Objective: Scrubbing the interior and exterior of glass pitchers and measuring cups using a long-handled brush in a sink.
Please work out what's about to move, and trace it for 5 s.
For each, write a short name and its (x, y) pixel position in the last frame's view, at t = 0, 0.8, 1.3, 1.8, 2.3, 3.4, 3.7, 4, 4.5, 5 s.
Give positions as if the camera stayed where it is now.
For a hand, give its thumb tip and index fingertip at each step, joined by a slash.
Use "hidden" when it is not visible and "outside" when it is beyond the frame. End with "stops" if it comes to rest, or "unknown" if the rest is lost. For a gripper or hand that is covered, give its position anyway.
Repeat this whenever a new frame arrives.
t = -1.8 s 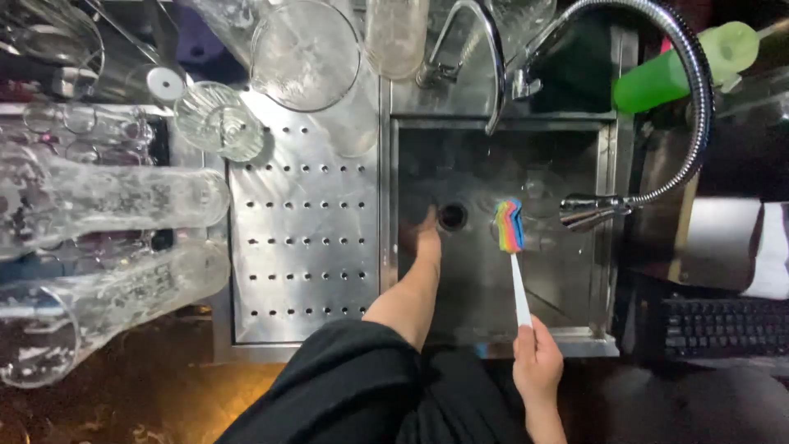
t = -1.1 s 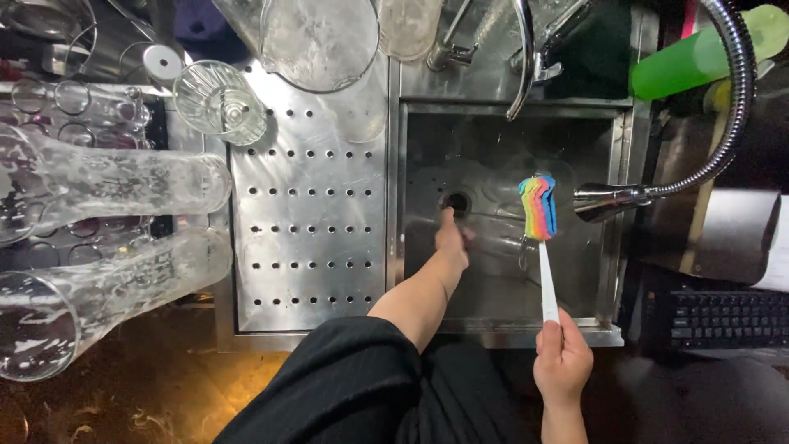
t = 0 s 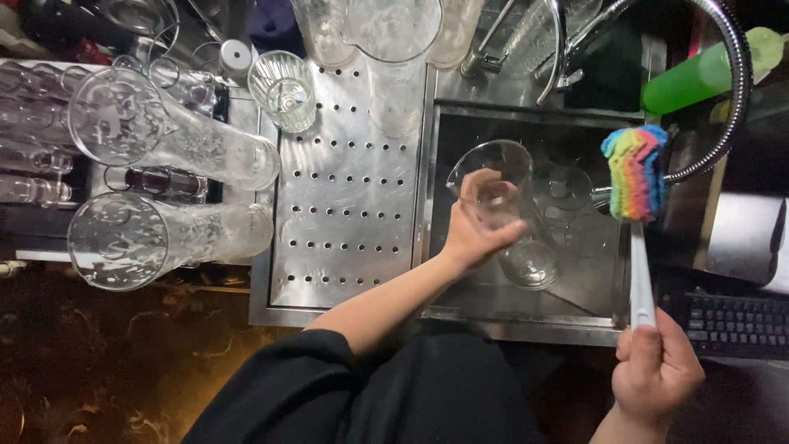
rainbow sponge brush with white handle: (637, 222) (412, 248) (408, 232) (395, 234) (400, 236) (498, 271) (499, 289) (505, 294) (539, 283) (564, 232)
tall clear glass pitcher: (508, 216) (413, 252) (412, 249) (403, 252) (400, 250) (378, 229) (377, 227) (376, 232) (381, 224) (399, 224)
left hand: (522, 225)/(499, 178) (453, 275)/(482, 261) (455, 268)/(479, 256) (446, 266)/(469, 257) (432, 256)/(465, 254) (406, 258)/(439, 216) (400, 244)/(435, 220) (404, 266)/(435, 228) (404, 233)/(435, 214) (411, 258)/(399, 189)
right hand: (649, 325)/(647, 311) (476, 300)/(481, 302) (475, 281)/(473, 293) (471, 278)/(462, 288) (466, 274)/(467, 289) (568, 301)/(559, 299) (585, 318)/(575, 313) (583, 323)/(571, 319) (638, 331)/(620, 324) (560, 324)/(564, 305)

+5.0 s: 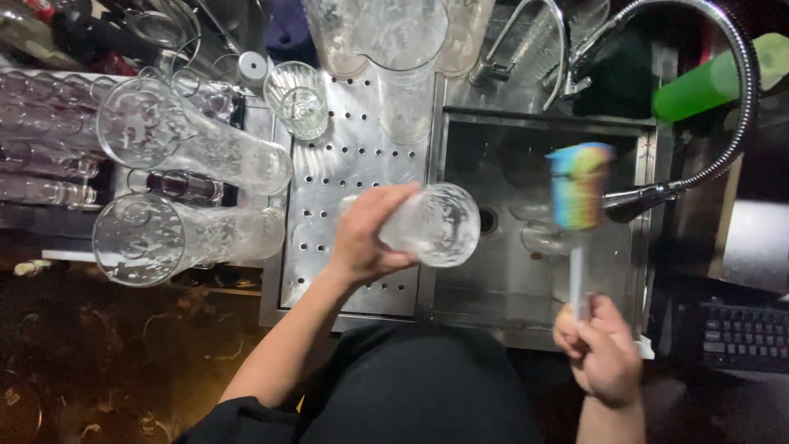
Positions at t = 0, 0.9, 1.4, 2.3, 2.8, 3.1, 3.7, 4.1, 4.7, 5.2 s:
rainbow sponge brush with white handle: (578, 234) (426, 230) (418, 238) (413, 234) (418, 234) (419, 231) (414, 231) stops
tall clear glass pitcher: (413, 223) (355, 216) (354, 209) (341, 206) (358, 211) (357, 208) (352, 211) (349, 210) (336, 204) (341, 212)
left hand: (425, 256)/(414, 189) (370, 255)/(324, 202) (386, 237)/(326, 186) (374, 252)/(331, 184) (389, 227)/(348, 184) (376, 250)/(336, 185) (377, 259)/(346, 180) (366, 246)/(315, 188) (371, 248)/(306, 179) (374, 255)/(315, 179)
right hand: (574, 327)/(578, 307) (459, 301)/(448, 303) (445, 295)/(440, 303) (439, 295)/(432, 299) (442, 293)/(434, 296) (442, 294)/(434, 300) (432, 290)/(427, 300) (436, 295)/(430, 303) (431, 292)/(423, 300) (438, 298)/(427, 306)

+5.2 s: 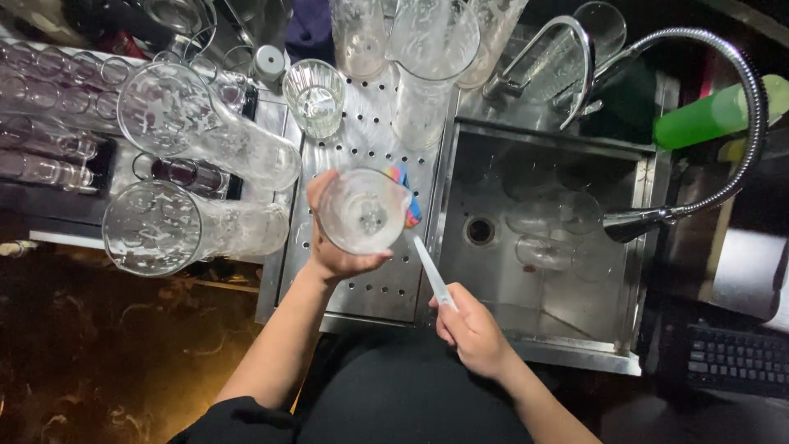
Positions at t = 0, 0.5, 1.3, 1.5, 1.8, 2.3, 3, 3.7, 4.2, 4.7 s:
rainbow sponge brush with white handle: (417, 237) (424, 230) (436, 232) (436, 232) (470, 246) (518, 285) (515, 293) (553, 278) (565, 283) (503, 269)
tall clear glass pitcher: (365, 212) (368, 206) (363, 114) (359, 105) (357, 95) stops
tall clear glass pitcher: (546, 254) (546, 254) (546, 254) (546, 254) (546, 254) (546, 254) (531, 250) (528, 241) (576, 314) (452, 249)
left hand: (387, 257)/(333, 177) (384, 253)/(347, 176) (394, 159)/(333, 129) (391, 156)/(330, 125) (367, 169)/(350, 163) (565, 268)/(578, 257) (522, 256)/(517, 261) (540, 247)/(520, 216) (590, 327)/(584, 269) (490, 257)/(518, 236)
right hand: (444, 303)/(432, 310) (444, 298)/(433, 305) (456, 300)/(444, 304) (456, 299)/(444, 303) (490, 309)/(475, 305) (542, 312)/(548, 322) (538, 307)/(543, 321) (581, 306)/(583, 317) (598, 325)/(595, 320) unknown

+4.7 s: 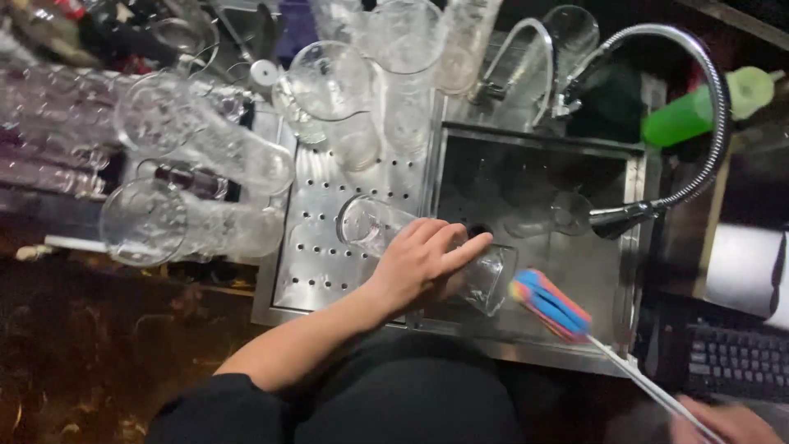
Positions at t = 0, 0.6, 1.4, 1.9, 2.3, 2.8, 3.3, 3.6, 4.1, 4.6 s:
rainbow sponge brush with white handle: (488, 274) (399, 254) (419, 245) (454, 276) (505, 261) (507, 265) (520, 280) (566, 257) (488, 235) (428, 257)
tall clear glass pitcher: (425, 250) (408, 257) (409, 252) (394, 238) (385, 230) (378, 234) (376, 237) (373, 239) (391, 250) (371, 236)
left hand: (462, 258)/(486, 236) (453, 275)/(470, 257) (447, 266)/(470, 249) (424, 249)/(454, 231) (404, 225)/(447, 217) (406, 246)/(443, 226) (402, 262)/(439, 230) (403, 288)/(436, 240) (395, 286)/(398, 216) (378, 264)/(341, 203)

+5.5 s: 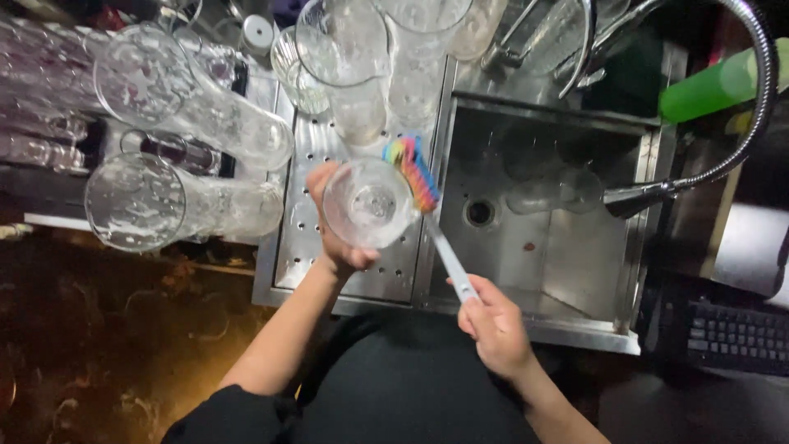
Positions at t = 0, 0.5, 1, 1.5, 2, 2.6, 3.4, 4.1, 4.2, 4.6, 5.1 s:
rainbow sponge brush with white handle: (430, 220) (425, 232) (422, 225) (427, 214) (415, 225) (409, 225) (517, 244) (577, 256) (575, 256) (574, 264) (580, 260)
tall clear glass pitcher: (370, 203) (372, 216) (364, 200) (360, 195) (359, 193) (354, 208) (313, 139) stops
tall clear glass pitcher: (556, 194) (556, 194) (556, 194) (556, 194) (556, 194) (556, 194) (556, 194) (569, 190) (572, 191) (560, 192) (517, 238)
left hand: (368, 247)/(348, 167) (390, 268)/(354, 180) (397, 237)/(344, 164) (343, 179)/(369, 155) (381, 219)/(315, 162) (375, 240)/(342, 157) (378, 210)/(361, 212) (554, 208)/(560, 169) (566, 211)/(566, 174) (563, 210)/(549, 185) (493, 197)/(492, 220)
right hand: (469, 295)/(449, 278) (463, 298)/(446, 283) (457, 291)/(440, 278) (457, 291)/(440, 272) (449, 290)/(432, 276) (444, 286)/(426, 272) (535, 303)/(536, 285) (604, 309)/(599, 301) (602, 310)/(598, 300) (602, 314)/(598, 305) (604, 314)/(602, 305)

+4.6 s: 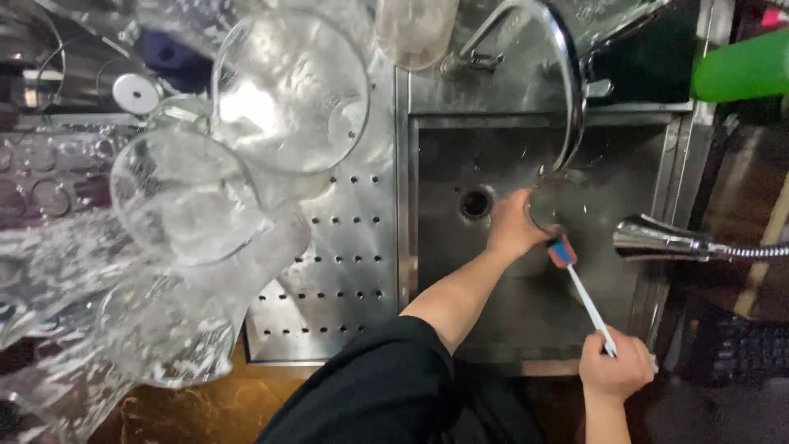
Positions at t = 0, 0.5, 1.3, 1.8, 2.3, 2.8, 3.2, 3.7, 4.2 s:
rainbow sponge brush with white handle: (576, 279) (582, 277) (586, 266) (600, 313) (557, 382) (380, 345) (389, 322) (392, 305) (387, 311)
tall clear glass pitcher: (555, 207) (506, 270) (594, 372) outside (359, 411) (383, 391) (386, 379) (392, 363) (393, 358)
left hand: (559, 231)/(542, 196) (474, 222)/(477, 241) (538, 274)/(544, 300) outside (424, 405)/(421, 346) (435, 378)/(461, 373) (439, 364)/(469, 365) (441, 360)/(467, 353) (439, 348)/(463, 345)
right hand: (608, 340)/(604, 329) (610, 340)/(608, 331) (596, 310)/(604, 305) (632, 396)/(633, 378) outside (457, 389)/(460, 391) (469, 374)/(472, 380) (468, 354)/(465, 371) (461, 347)/(466, 365)

